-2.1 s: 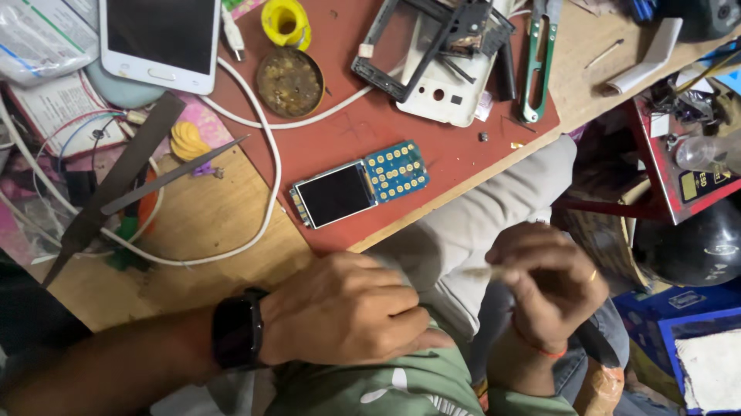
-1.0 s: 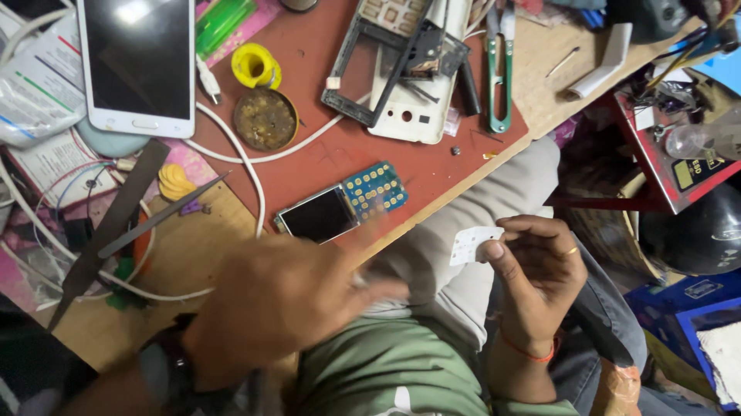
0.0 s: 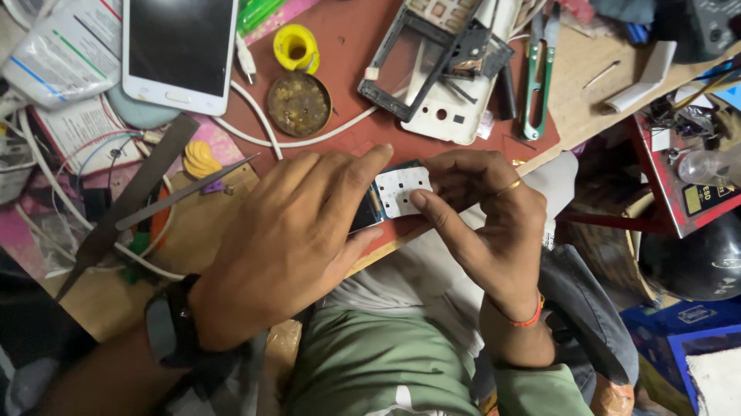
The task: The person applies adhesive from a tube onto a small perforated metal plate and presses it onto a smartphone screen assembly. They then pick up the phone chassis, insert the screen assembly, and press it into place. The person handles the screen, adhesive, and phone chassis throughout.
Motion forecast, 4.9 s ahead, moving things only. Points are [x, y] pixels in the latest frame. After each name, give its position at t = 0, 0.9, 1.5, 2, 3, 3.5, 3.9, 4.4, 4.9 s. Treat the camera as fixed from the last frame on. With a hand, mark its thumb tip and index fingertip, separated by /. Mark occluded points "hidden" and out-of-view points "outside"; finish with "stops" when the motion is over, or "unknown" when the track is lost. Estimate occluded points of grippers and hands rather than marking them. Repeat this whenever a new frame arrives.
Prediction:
small white perforated keypad plate: [403, 192] [395, 190] [395, 181] [395, 181] [405, 174] [410, 173] [412, 172] stops
left hand: [379, 239]/[383, 146] [355, 229]/[374, 190] [352, 218]/[368, 177] [353, 217]/[371, 170] [398, 197]/[388, 187] [405, 196]/[417, 164] [410, 196]/[419, 165] [401, 205]/[419, 163] [402, 205]/[418, 162]
right hand: [420, 198]/[437, 165] [407, 190]/[429, 160] [414, 188]/[430, 161] [400, 208]/[410, 177] [451, 205]/[453, 186] [428, 213]/[422, 201] [435, 214]/[430, 199] [431, 213]/[435, 192] [450, 209]/[438, 180]

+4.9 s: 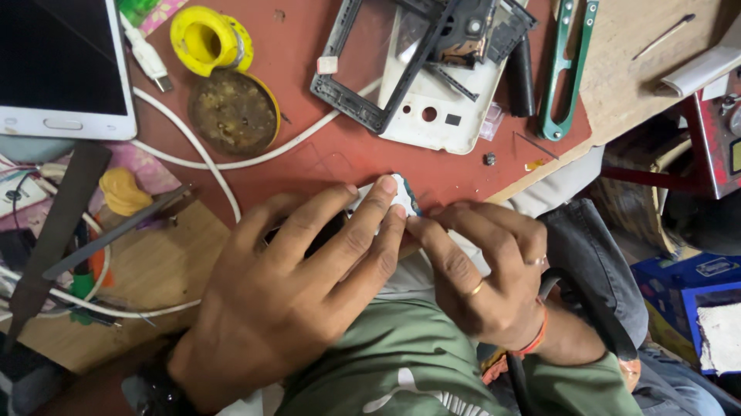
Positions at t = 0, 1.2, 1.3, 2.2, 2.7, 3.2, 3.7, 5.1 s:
small white perforated keypad plate: [387, 199] [404, 222] stops
left hand: [369, 269]/[389, 210] [372, 290]/[379, 249] [363, 286]/[367, 269] unknown
right hand: [437, 240]/[419, 219] [466, 264]/[468, 262] [478, 269]/[479, 273] outside [714, 299]/outside [691, 303]/outside outside/[526, 348] [673, 409]/[631, 344]

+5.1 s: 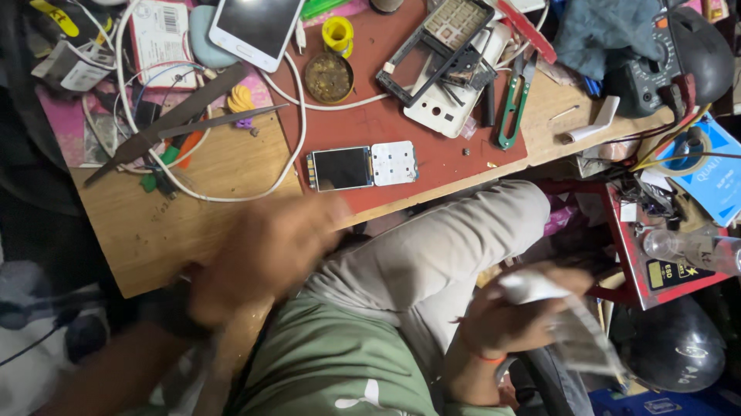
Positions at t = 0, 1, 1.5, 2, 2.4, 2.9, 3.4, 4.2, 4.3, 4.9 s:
white adhesive tube: [562, 318] [550, 290] [475, 204] [446, 185] [451, 189] [448, 191] [450, 197] [464, 196] [465, 197] [475, 205]
left hand: [350, 218]/[346, 209] [393, 150]/[393, 133] [385, 145]/[392, 123] [387, 144]/[398, 117] [388, 145]/[400, 118] [387, 151]/[403, 115] [387, 153]/[403, 119] stops
right hand: [550, 298]/[529, 273] [544, 278]/[527, 250] [450, 173]/[469, 148] [435, 146]/[446, 134] [427, 150]/[448, 137] [416, 161]/[442, 146] [409, 167]/[435, 145] [429, 166]/[456, 147] [426, 168]/[451, 146] [440, 173]/[458, 152]

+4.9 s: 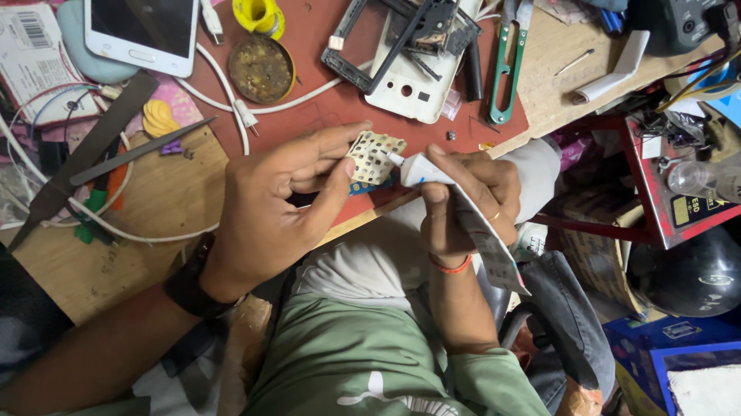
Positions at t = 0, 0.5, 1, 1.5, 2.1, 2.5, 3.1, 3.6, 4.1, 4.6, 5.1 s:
white adhesive tube: [469, 216] [472, 215] [479, 214] [468, 217] [456, 227] [451, 225] [446, 218] [444, 218] [458, 219] [482, 221] [483, 215]
right hand: [422, 181]/[442, 150] [423, 173]/[441, 147] [438, 171]/[455, 145] [421, 182]/[438, 156] [406, 190]/[422, 168] [396, 193]/[413, 168] [398, 178]/[414, 152] [398, 178]/[417, 152] [412, 186]/[430, 160] [441, 187]/[454, 158] [437, 177]/[453, 153]

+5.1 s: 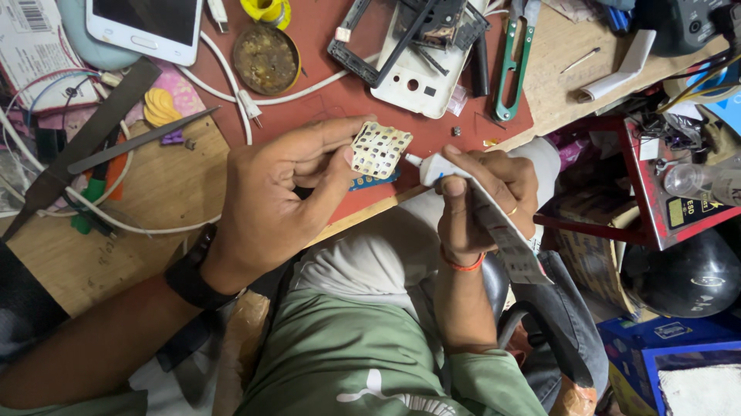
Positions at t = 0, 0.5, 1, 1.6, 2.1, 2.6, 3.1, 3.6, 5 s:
small white perforated keypad plate: [380, 149] [380, 150] [381, 148] [380, 149] [378, 147] [378, 146] [378, 147] [375, 153] [256, 120]
white adhesive tube: [489, 211] [494, 205] [475, 217] [473, 224] [445, 222] [431, 212] [430, 209] [448, 200] [363, 8]
left hand: [346, 152]/[357, 120] [348, 153]/[359, 119] [349, 152]/[360, 118] [347, 154]/[359, 119] [345, 156]/[362, 114] [344, 159]/[363, 112] [345, 162]/[361, 112] [347, 168]/[361, 114] [219, 127]/[218, 48]
right hand: [443, 172]/[460, 149] [453, 160]/[468, 138] [423, 187]/[445, 159] [423, 195]/[441, 167] [392, 182]/[417, 153] [384, 169]/[403, 148] [389, 164]/[403, 145] [408, 148]/[428, 128] [385, 28]/outside

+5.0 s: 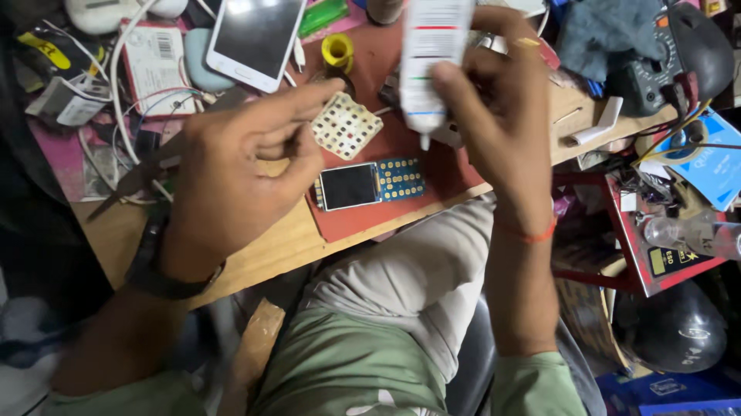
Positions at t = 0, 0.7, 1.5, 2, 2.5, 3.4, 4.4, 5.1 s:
small white perforated keypad plate: [345, 126] [353, 161] [359, 170] [364, 172] [366, 170] [369, 169] [400, 159] [421, 179]
white adhesive tube: [431, 58] [344, 61] stops
left hand: [315, 129]/[333, 74] [324, 165]/[349, 113] [331, 174]/[351, 125] [336, 181]/[360, 125] [334, 180]/[356, 131] [342, 171]/[360, 120] [371, 169]/[375, 139] [369, 187]/[371, 154]
right hand: [439, 73]/[461, 33] [368, 137]/[376, 134] [377, 154]/[383, 148] [379, 154]/[387, 151] [380, 149]/[388, 145] [415, 141]/[393, 146] [421, 158]/[429, 150] [438, 197]/[440, 182]

